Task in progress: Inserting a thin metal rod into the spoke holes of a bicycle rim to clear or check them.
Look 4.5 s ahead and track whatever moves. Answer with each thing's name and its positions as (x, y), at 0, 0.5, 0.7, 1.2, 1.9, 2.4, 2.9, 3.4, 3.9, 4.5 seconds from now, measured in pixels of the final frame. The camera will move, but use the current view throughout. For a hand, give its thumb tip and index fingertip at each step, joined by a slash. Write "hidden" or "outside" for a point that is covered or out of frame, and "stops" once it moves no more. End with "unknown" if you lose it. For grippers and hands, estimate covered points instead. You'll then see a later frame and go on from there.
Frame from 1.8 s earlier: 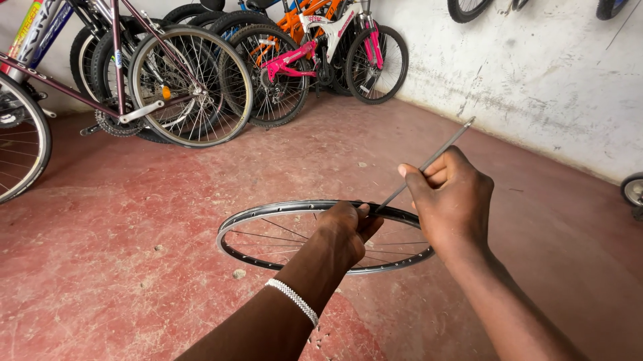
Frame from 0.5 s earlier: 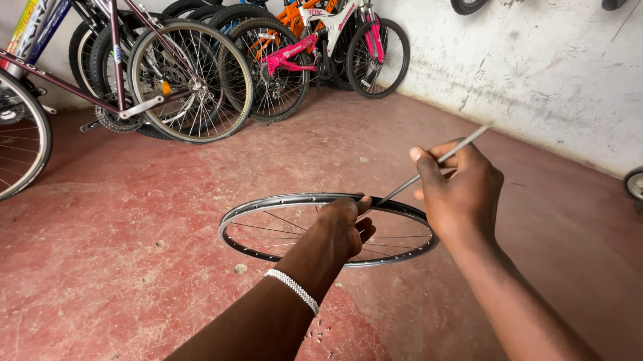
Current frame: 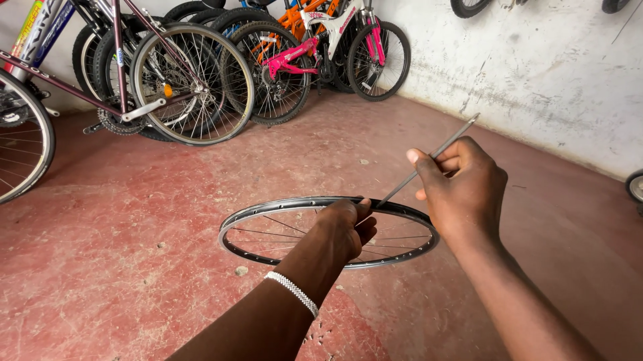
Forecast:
thin metal rod: (429, 160) (427, 160) (436, 166) (428, 157) (430, 162) (426, 163) (418, 163) (432, 166) (431, 173) (420, 175)
left hand: (366, 203)/(359, 203) (363, 200)/(363, 205) (361, 200)/(363, 205) (363, 203)/(363, 206) (361, 204)/(367, 204) (354, 204)/(361, 201) stops
right hand: (420, 160)/(431, 167) (421, 158)/(433, 166) (426, 154)/(449, 143) (427, 152)/(439, 158) (431, 149)/(435, 146) (423, 152)/(439, 157) (407, 168)/(407, 162) (413, 166)/(423, 172) (417, 183)/(409, 172) (405, 175)/(410, 180)

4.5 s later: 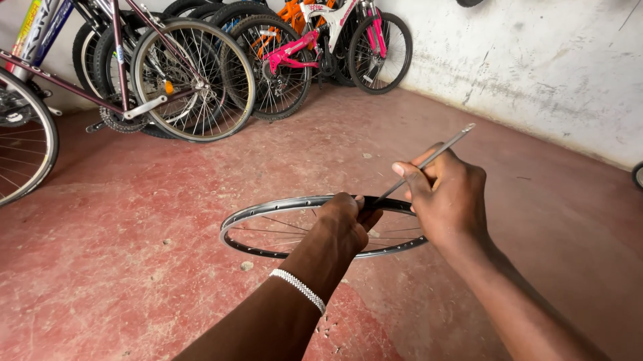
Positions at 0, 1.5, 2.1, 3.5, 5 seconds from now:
black and silver spoked bicycle wheel: (328, 228) (338, 227) stops
thin metal rod: (424, 165) (439, 162) (438, 158) (435, 157) (425, 154)
left hand: (355, 197)/(359, 202) (320, 178)/(337, 191) (331, 179)/(340, 195) (337, 179)/(347, 194) (336, 180)/(363, 192)
right hand: (409, 166)/(414, 171) (428, 151)/(419, 167) (429, 146)/(417, 164) (410, 160)/(419, 150) (414, 145)/(434, 153)

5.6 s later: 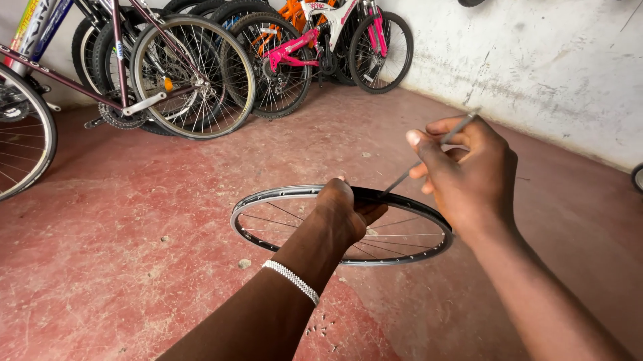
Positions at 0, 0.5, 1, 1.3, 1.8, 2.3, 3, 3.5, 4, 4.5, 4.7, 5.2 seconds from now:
black and silver spoked bicycle wheel: (342, 226) (340, 228) (340, 226) (340, 226) (338, 225) (344, 227) (329, 224) (319, 223) (307, 220) (313, 223) stops
thin metal rod: (429, 153) (427, 156) (429, 156) (423, 153) (430, 157) (426, 159) (416, 163) (438, 167) (433, 168) stops
left hand: (337, 178)/(364, 190) (336, 179)/(361, 191) (336, 180)/(361, 189) (336, 182)/(358, 190) (337, 181)/(348, 195) (339, 185)/(347, 197) (331, 184)/(338, 195) (321, 184)/(332, 204) (330, 183)/(341, 200) (336, 190)/(341, 204) stops
right hand: (413, 145)/(428, 138) (420, 149)/(432, 129) (417, 151)/(426, 139) (415, 160)/(411, 152) (412, 155)/(426, 163) (399, 172)/(400, 165) (395, 169)/(402, 167) (437, 157)/(433, 162) (430, 161)/(422, 163) (427, 158)/(416, 159) (424, 162)/(413, 163) (430, 161)/(419, 162)

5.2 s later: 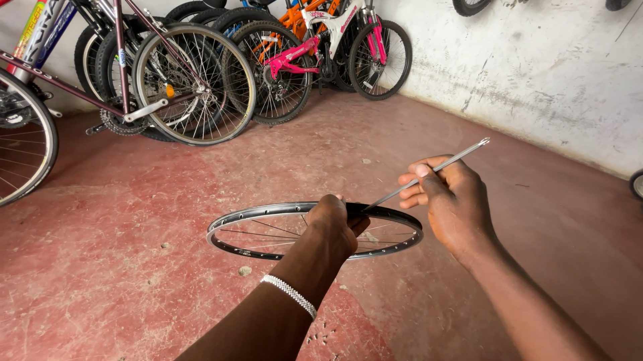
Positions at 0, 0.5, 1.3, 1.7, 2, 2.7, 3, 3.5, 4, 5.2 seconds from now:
left hand: (335, 195)/(336, 210) (340, 193)/(342, 208) (339, 191)/(341, 204) (342, 192)/(344, 206) (346, 193)/(347, 207) (348, 191)/(350, 206) (343, 193)/(356, 198) stops
right hand: (426, 170)/(415, 170) (431, 166)/(421, 169) (417, 170)/(412, 163) (404, 171)/(412, 172) (407, 172)/(413, 163) (429, 156)/(432, 154) (431, 157)/(440, 148) (436, 149)/(446, 144) (435, 151)/(441, 145) (424, 154)/(430, 154)

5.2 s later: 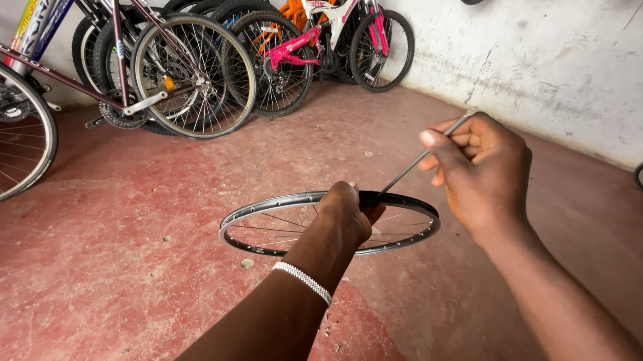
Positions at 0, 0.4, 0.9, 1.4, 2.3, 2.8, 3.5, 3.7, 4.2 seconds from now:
black and silver spoked bicycle wheel: (330, 224) (331, 223) (330, 225) (333, 225) (315, 219) (310, 218) (314, 220) stops
thin metal rod: (427, 153) (427, 156) (427, 162) (431, 169) (439, 169) (423, 165) (429, 162) (429, 163) (420, 164)
left hand: (348, 188)/(360, 190) (345, 190)/(355, 193) (345, 192)/(358, 199) (346, 191)/(358, 199) (289, 174)/(314, 184) (309, 174)/(325, 190) (321, 178)/(331, 198) (323, 179)/(333, 199) (326, 175)/(340, 204)
right hand: (428, 141)/(434, 141) (428, 150)/(428, 143) (424, 141)/(447, 166) (430, 140)/(457, 175) (470, 136)/(461, 155) (458, 136)/(445, 146) (451, 144)/(449, 148) (453, 144)/(450, 148) (430, 146)/(436, 153)

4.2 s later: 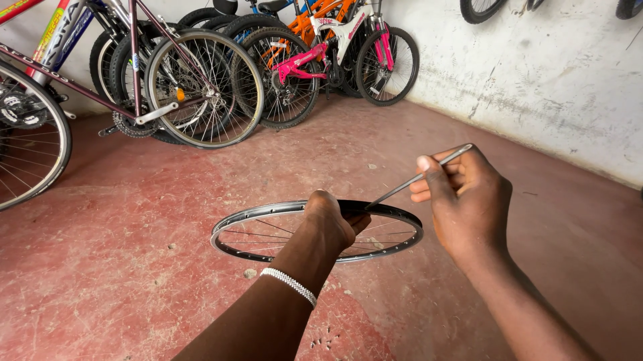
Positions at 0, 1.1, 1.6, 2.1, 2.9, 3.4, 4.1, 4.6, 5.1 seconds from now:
left hand: (328, 186)/(341, 214) (336, 193)/(337, 211) (332, 201)/(350, 209) (323, 236)/(325, 235) (336, 241)/(350, 233) (320, 229)/(331, 226) (323, 198)/(339, 206) (325, 203)/(345, 212) (322, 225)/(331, 224)
right hand: (428, 161)/(434, 167) (426, 161)/(428, 156) (442, 154)/(443, 151) (449, 159)/(449, 150) (421, 156)/(442, 171) (453, 144)/(445, 139) (438, 151)/(438, 136) (431, 147)/(458, 179) (435, 152)/(459, 176)

